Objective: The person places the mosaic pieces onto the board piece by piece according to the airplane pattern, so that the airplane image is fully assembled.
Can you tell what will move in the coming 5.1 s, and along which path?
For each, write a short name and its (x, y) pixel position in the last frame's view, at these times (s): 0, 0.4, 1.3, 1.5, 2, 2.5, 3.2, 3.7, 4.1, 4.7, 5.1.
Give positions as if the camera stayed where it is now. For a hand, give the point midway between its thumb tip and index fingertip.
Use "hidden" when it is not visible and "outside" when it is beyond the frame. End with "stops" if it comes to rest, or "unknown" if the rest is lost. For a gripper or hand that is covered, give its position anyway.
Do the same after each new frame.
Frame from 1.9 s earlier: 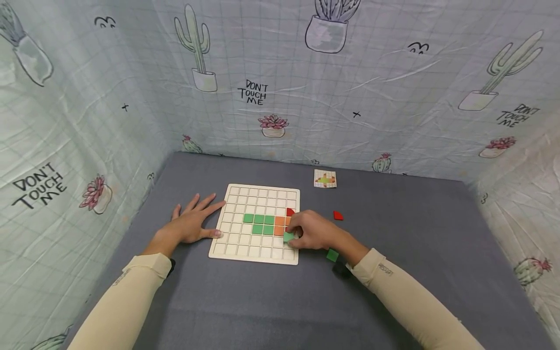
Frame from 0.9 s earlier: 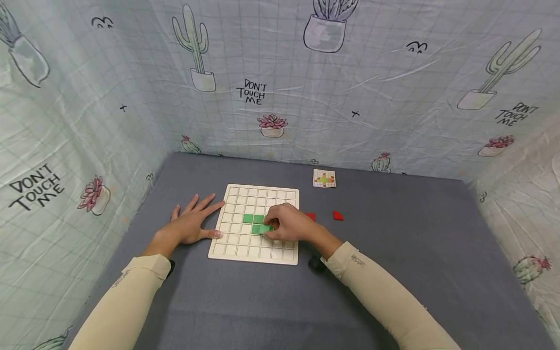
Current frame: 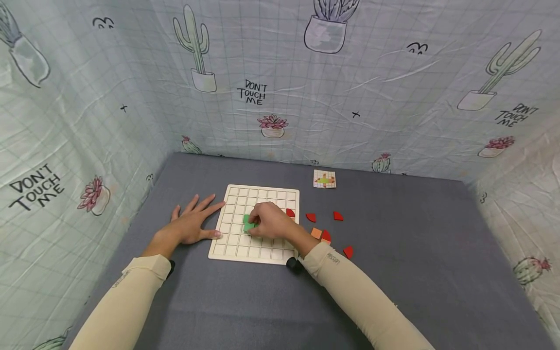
green square tile: (333, 254) (333, 254) (333, 254) (333, 254) (333, 254) (333, 254) (333, 254) (333, 254) (333, 252) (327, 249) (312, 245)
right hand: (246, 230) (244, 230) (243, 230) (243, 230) (263, 228) (313, 245) (350, 252) (334, 255) (331, 257) (326, 254) (313, 251)

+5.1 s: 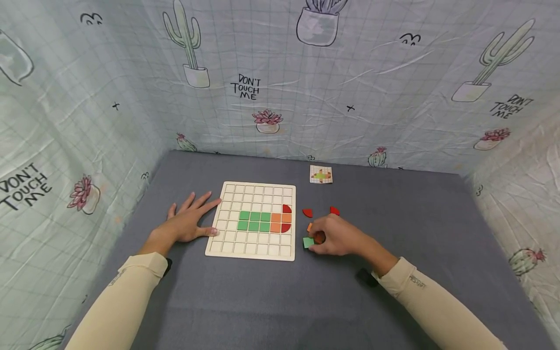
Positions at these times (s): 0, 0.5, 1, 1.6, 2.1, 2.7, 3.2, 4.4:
green square tile: (308, 242) (290, 240) (277, 238) (265, 234) (253, 231) (243, 227) (235, 223) (232, 225)
right hand: (309, 248) (289, 245) (276, 242) (264, 238) (252, 235) (241, 230) (234, 226) (231, 223)

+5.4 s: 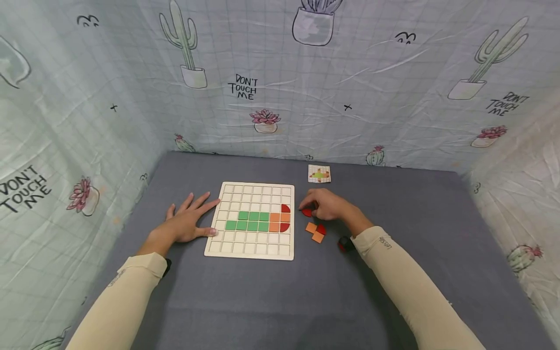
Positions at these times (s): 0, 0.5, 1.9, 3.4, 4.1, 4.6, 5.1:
red quarter-circle tile: (307, 212) (309, 211) (306, 207) (275, 205) (254, 208) (245, 210) (238, 212)
right hand: (304, 211) (307, 214) (304, 204) (270, 208) (251, 211) (241, 212) (235, 213)

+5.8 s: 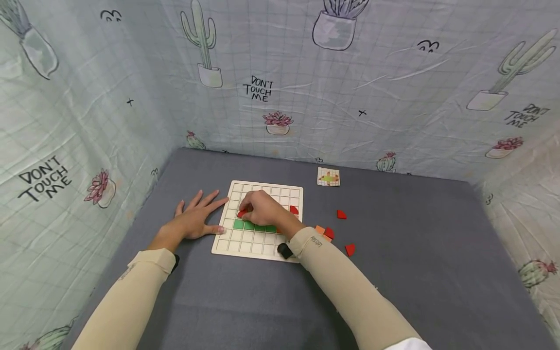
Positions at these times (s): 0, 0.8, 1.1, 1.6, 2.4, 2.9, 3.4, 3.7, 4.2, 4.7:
red quarter-circle tile: (350, 250) (350, 250) (350, 250) (350, 250) (350, 250) (350, 250) (350, 250) (346, 253) (342, 248) (341, 240)
right hand: (238, 215) (237, 216) (237, 215) (236, 216) (300, 217) (349, 243) (349, 253) (342, 253) (339, 255) (343, 241)

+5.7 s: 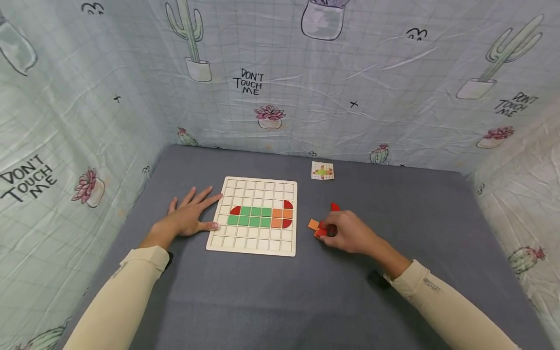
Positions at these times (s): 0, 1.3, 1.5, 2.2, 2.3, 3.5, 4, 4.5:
red quarter-circle tile: (321, 232) (263, 224) (254, 222) (234, 218) (232, 218) (222, 217) stops
right hand: (320, 237) (261, 228) (252, 226) (231, 220) (230, 220) (220, 220) stops

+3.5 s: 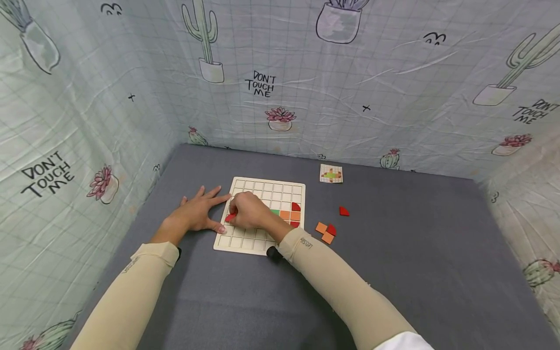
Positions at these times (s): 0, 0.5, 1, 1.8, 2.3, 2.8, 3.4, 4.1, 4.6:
right hand: (229, 220) (227, 222) (227, 221) (227, 222) (226, 219) (246, 204) (295, 194) (332, 196) (345, 205)

